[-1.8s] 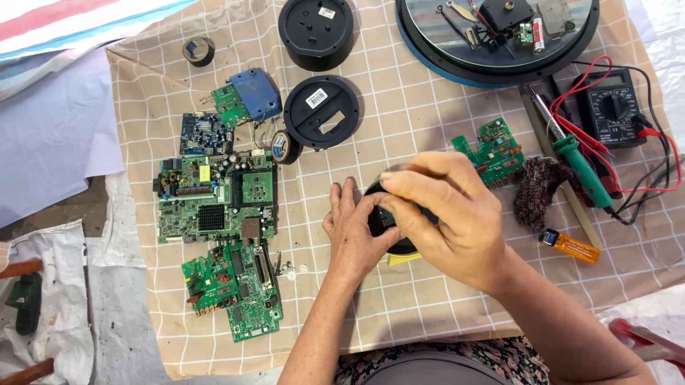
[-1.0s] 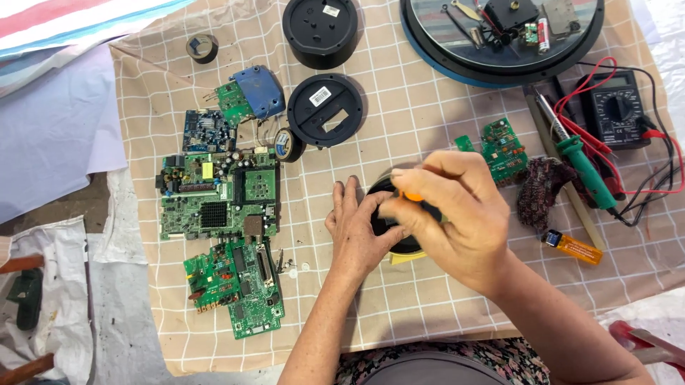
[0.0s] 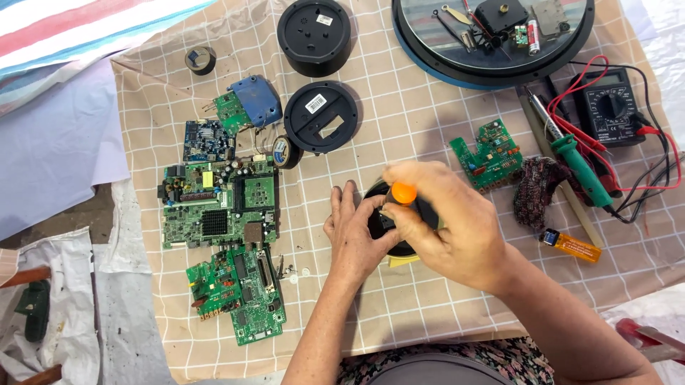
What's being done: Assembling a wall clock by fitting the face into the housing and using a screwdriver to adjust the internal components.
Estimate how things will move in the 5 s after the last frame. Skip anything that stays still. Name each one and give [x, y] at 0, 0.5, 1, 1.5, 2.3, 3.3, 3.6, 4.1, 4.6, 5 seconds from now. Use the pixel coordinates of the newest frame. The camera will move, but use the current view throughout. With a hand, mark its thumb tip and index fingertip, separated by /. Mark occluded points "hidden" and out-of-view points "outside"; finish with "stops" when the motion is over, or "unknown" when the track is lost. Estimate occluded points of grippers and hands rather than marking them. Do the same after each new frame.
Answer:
orange and black screwdriver: [400, 196] [389, 198] [453, 191] [498, 187] [466, 204] [403, 195] [394, 213] [389, 212] [386, 226] [388, 235]
right hand: [392, 205]/[394, 173] [395, 199]/[379, 181] [479, 194]/[509, 172] [518, 197]/[553, 177] [484, 216]/[521, 189] [398, 203]/[404, 171] [398, 222]/[394, 203] [389, 214]/[382, 203] [382, 231]/[385, 209] [378, 240]/[377, 227]

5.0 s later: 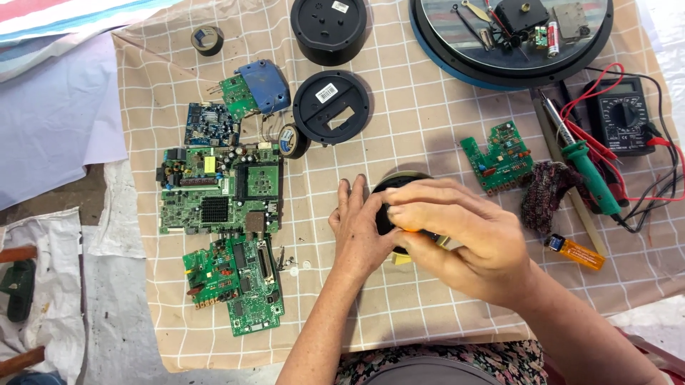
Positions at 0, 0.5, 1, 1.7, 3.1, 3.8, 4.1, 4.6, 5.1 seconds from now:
orange and black screwdriver: [408, 227] [414, 217] [404, 215] [420, 204] [439, 197] [402, 205] [405, 200] [417, 186] [420, 179]
right hand: [396, 232]/[398, 217] [392, 238]/[414, 206] [391, 243]/[403, 216] [411, 225]/[421, 215] [424, 216]/[441, 171] [398, 207]/[392, 183] [388, 221]/[410, 189] [403, 207]/[417, 192] [415, 188]/[430, 176]

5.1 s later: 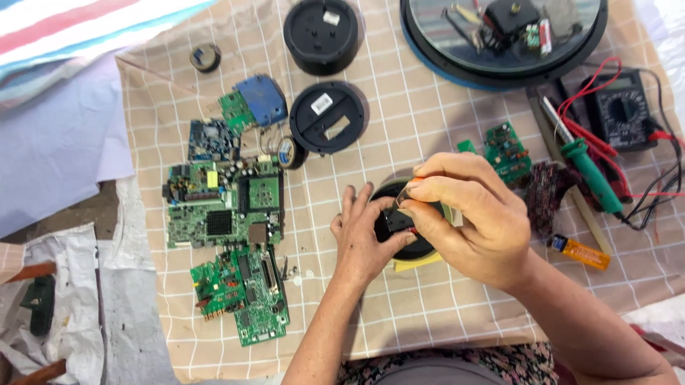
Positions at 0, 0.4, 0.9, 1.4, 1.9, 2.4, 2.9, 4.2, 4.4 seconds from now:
orange and black screwdriver: [408, 191] [409, 132] [405, 120] [393, 115] [390, 117] [405, 117] stops
left hand: [413, 236]/[395, 202] [406, 198]/[393, 162] [408, 191]/[392, 158] [410, 189]/[394, 151] [409, 189]/[392, 157] stops
right hand: [404, 200]/[417, 189] [407, 128]/[411, 113] [396, 122]/[401, 105] [380, 121]/[395, 99] [395, 115]/[390, 103] [417, 119]/[403, 100] [381, 134]/[400, 110] [395, 129]/[409, 111] [410, 122]/[411, 103]

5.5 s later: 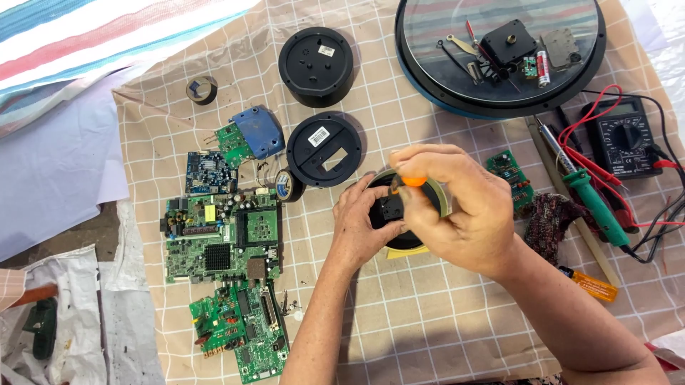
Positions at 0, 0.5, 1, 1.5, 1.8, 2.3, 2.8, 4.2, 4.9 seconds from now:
orange and black screwdriver: [408, 181] [407, 174] [403, 180] [405, 178] [394, 185] [450, 170] [495, 177] [461, 168] [461, 164]
right hand: [412, 181]/[408, 169] [389, 180]/[408, 160] [388, 180]/[396, 164] [414, 183]/[406, 152] [395, 183]/[384, 171] [459, 173]/[463, 154] [506, 176]/[529, 157] [440, 170]/[463, 147] [460, 165]/[467, 136]

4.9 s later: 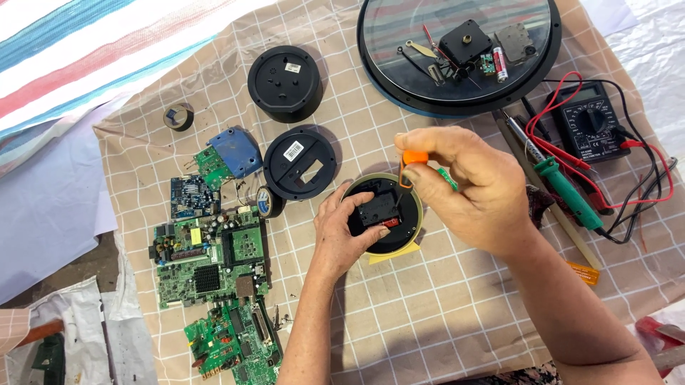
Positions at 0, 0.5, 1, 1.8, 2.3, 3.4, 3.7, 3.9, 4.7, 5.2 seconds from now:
orange and black screwdriver: [409, 169] [409, 166] [412, 163] [415, 164] [419, 169] [407, 182] [392, 184] [386, 180] [370, 167] [359, 175]
right hand: [409, 170]/[410, 142] [408, 168]/[412, 141] [395, 169]/[412, 143] [413, 160]/[403, 141] [407, 172]/[414, 146] [407, 190]/[401, 171] [404, 191]/[405, 167] [399, 185]/[403, 162] [374, 168]/[373, 146] [351, 179]/[357, 163]

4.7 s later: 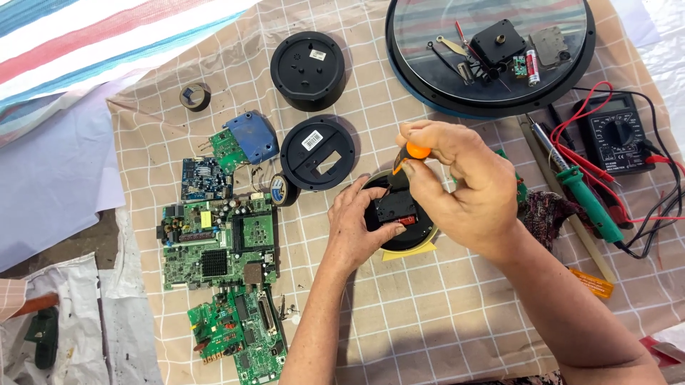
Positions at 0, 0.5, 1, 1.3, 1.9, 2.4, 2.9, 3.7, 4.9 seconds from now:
orange and black screwdriver: [407, 160] [396, 168] [402, 168] [403, 171] [467, 168] [484, 210] [508, 217] [503, 198] [488, 197]
right hand: [410, 162]/[414, 139] [387, 171]/[396, 155] [403, 169]/[400, 143] [393, 173]/[394, 148] [477, 166]/[503, 144] [494, 214]/[526, 185] [515, 216]/[559, 192] [498, 195]/[525, 174] [477, 194]/[494, 172]

